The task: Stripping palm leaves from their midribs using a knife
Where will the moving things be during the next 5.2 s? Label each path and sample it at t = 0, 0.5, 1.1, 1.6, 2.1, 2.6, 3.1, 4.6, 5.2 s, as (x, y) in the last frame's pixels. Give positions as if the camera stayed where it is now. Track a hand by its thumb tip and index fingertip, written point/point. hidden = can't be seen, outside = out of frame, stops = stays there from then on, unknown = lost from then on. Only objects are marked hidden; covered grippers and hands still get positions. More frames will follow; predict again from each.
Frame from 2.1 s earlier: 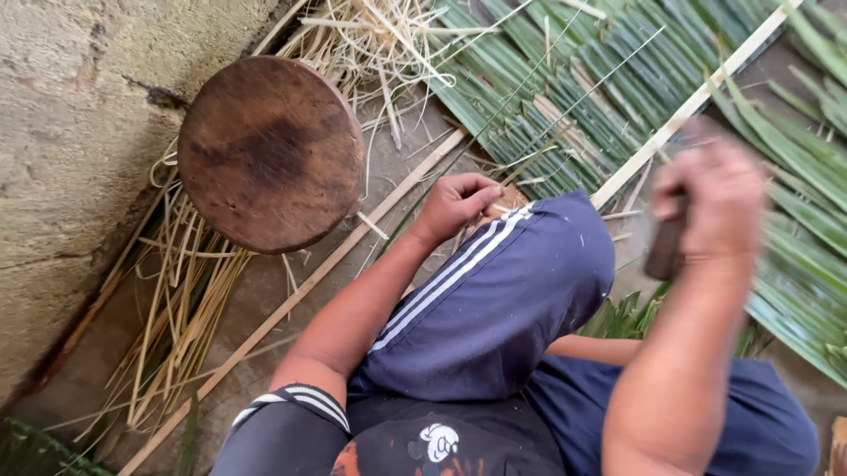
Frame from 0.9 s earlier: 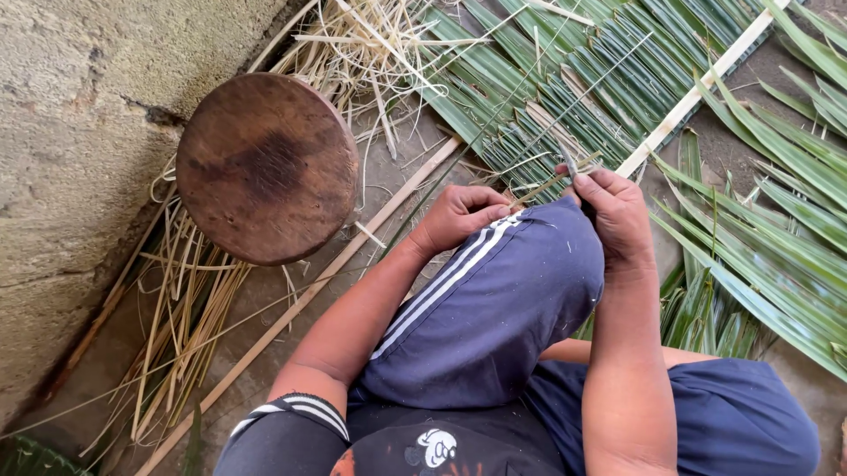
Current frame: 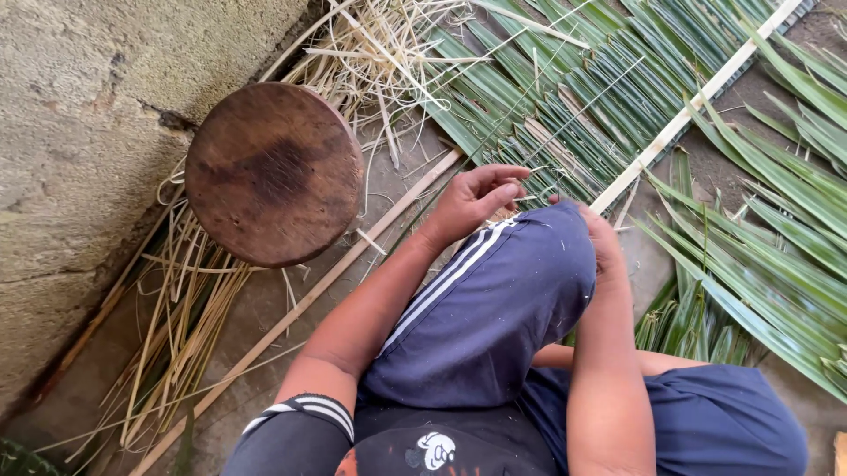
curved knife with wooden handle: (593, 196) (601, 196) (599, 210) (598, 216) (670, 209) (599, 197) (587, 204) (590, 195) (591, 192)
long thin green palm midrib strip: (524, 185) (556, 157) (584, 183) (582, 188) (560, 165) (564, 163) (571, 178) (574, 166) (576, 162)
left hand: (517, 194)/(526, 172) (550, 161)/(550, 151) (575, 187)/(580, 182) (572, 191)/(577, 190) (555, 177)/(562, 174) (554, 166)/(559, 161) (561, 184)/(566, 183) (570, 172)/(571, 174) (572, 167)/(573, 157)
right hand: (573, 207)/(567, 193) (616, 190)/(599, 185) (601, 203)/(599, 167) (600, 212)/(599, 180) (694, 183)/(727, 141) (599, 193)/(601, 149) (584, 199)/(575, 168) (588, 193)/(582, 160) (595, 186)/(588, 155)

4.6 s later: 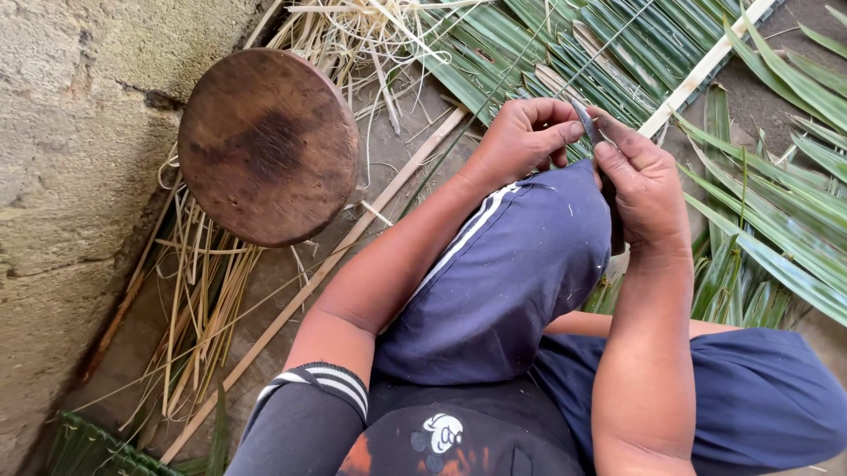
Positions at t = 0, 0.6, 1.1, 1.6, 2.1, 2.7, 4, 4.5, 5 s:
curved knife with wooden handle: (601, 156) (603, 152) (600, 157) (597, 161) (597, 164) (596, 169) (586, 163) (581, 163) hidden
long thin green palm midrib strip: (582, 124) (584, 120) (575, 128) (570, 131) (576, 135) (577, 134) (567, 138) (558, 142) (519, 138)
left hand: (577, 131)/(579, 133) (580, 125)/(581, 114) (563, 141)/(569, 133) (564, 141)/(570, 142) (569, 143)/(576, 135) (570, 147)/(579, 143) (561, 153)/(569, 149) (555, 150)/(558, 150) (548, 136)/(554, 124)
right hand: (599, 154)/(591, 116) (607, 146)/(598, 110) (602, 146)/(591, 119) (597, 156)/(585, 126) (596, 159)/(589, 128) (595, 159)/(586, 133) (592, 160)/(581, 138) (581, 167)/(570, 142) (580, 185)/(580, 170)

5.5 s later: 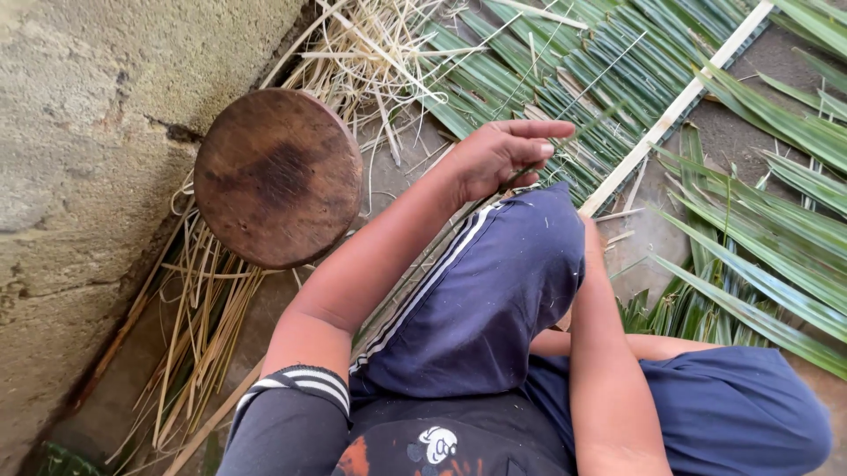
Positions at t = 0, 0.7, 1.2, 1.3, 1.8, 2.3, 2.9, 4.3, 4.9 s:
long thin green palm midrib strip: (510, 182) (587, 195) (689, 233) (698, 226) (624, 186) (623, 188) (603, 190) (537, 175) (521, 168)
left hand: (546, 150)/(562, 129) (602, 180)/(632, 181) (699, 233)/(723, 215) (711, 223)/(733, 208) (762, 34)/(798, 17) (712, 111)/(746, 75) (671, 153)/(696, 134) (598, 65)/(576, 126) (546, 65)/(532, 113)
right hand: (553, 214)/(554, 205) (692, 171)/(675, 161) (780, 207)/(779, 189) (793, 204)/(791, 187) (620, 209)/(614, 181) (770, 165)/(735, 155) (743, 129)/(756, 128) (592, 160)/(602, 161) (656, 183)/(659, 190)

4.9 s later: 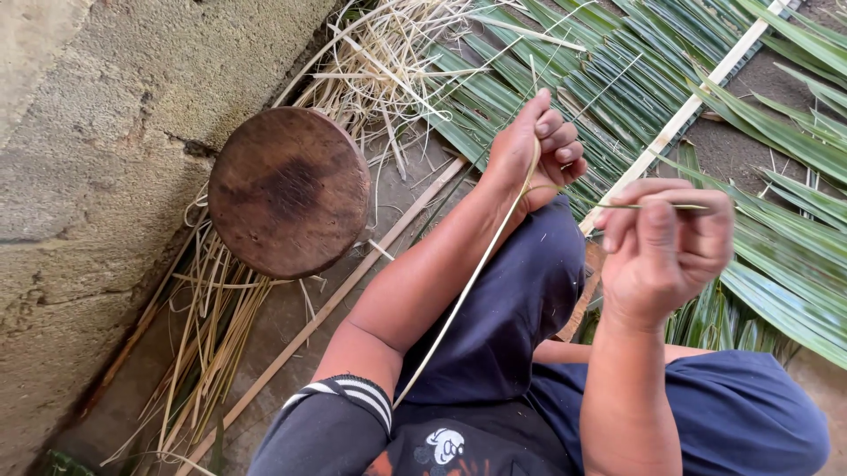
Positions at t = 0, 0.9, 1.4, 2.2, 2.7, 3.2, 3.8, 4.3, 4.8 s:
long thin green palm midrib strip: (525, 185) (540, 200) (567, 190) (566, 168) (545, 178) (548, 187) (550, 191) (561, 193) (562, 188)
left hand: (547, 90)/(535, 134) (596, 104)/(581, 148) (606, 97)/(609, 138) (569, 73)/(582, 94) (481, 69)/(511, 93) (543, 92)/(550, 121) (544, 88)/(551, 126) (572, 81)/(584, 121) (539, 73)/(556, 117)
right hand: (652, 199)/(656, 205) (569, 173)/(579, 162) (599, 154)/(614, 139) (609, 115)/(628, 111) (572, 132)/(588, 114) (564, 144)/(577, 131) (572, 144)/(583, 134) (590, 138)/(602, 133) (578, 146)/(579, 146)

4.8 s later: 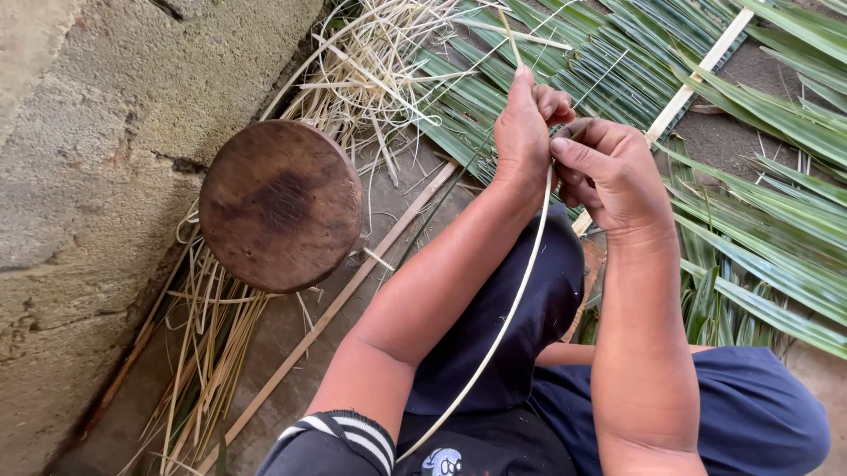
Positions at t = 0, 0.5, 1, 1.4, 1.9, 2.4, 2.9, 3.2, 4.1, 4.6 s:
long thin green palm midrib strip: (548, 188) (552, 192) (513, 222) (524, 204) (549, 183) (562, 187) (531, 139) (530, 158) (515, 198) (515, 191)
left hand: (520, 72)/(539, 115) (531, 105)/(532, 138) (454, 157)/(467, 171) (499, 108)/(515, 128) (554, 86)/(561, 116) (565, 75)/(574, 103) (578, 40)/(564, 87) (519, 63)/(523, 93) (434, 144)/(446, 148) (511, 114)/(521, 134)
right hand: (561, 144)/(562, 145) (566, 147)/(565, 156) (596, 165)/(599, 171) (527, 200)/(531, 194) (573, 141)/(574, 151) (588, 144)/(589, 149) (556, 99)/(555, 101) (562, 107)/(558, 115) (636, 119)/(630, 131) (524, 178)/(529, 175)

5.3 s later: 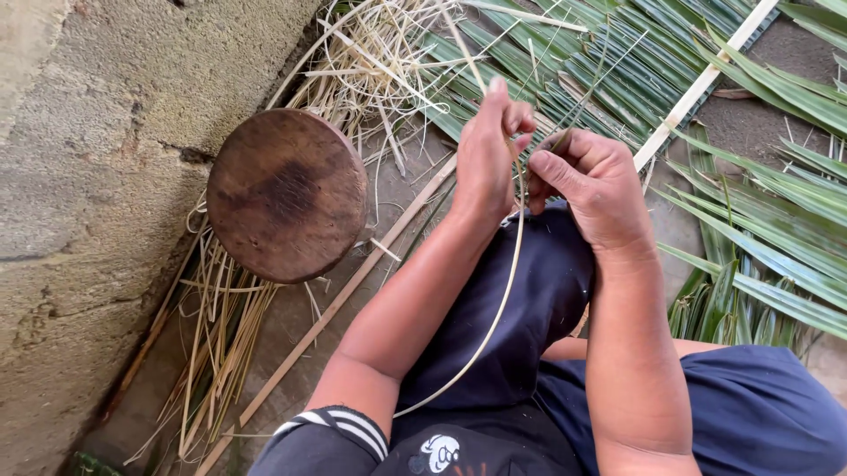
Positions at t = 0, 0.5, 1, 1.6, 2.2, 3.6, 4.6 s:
long thin green palm midrib strip: (521, 198) (495, 242) (485, 258) (545, 221) (539, 167) (531, 173) (539, 181)
left hand: (475, 89)/(493, 136) (399, 206)/(420, 213) (314, 216)/(332, 220) (550, 213)/(555, 225) (557, 119)/(570, 134) (557, 104)/(568, 129) (567, 79)/(574, 117)
right hand: (535, 160)/(536, 166) (538, 167)/(537, 171) (678, 137)/(673, 149) (746, 100)/(744, 113) (586, 127)/(589, 123) (575, 140)/(583, 127) (556, 161)/(568, 148)

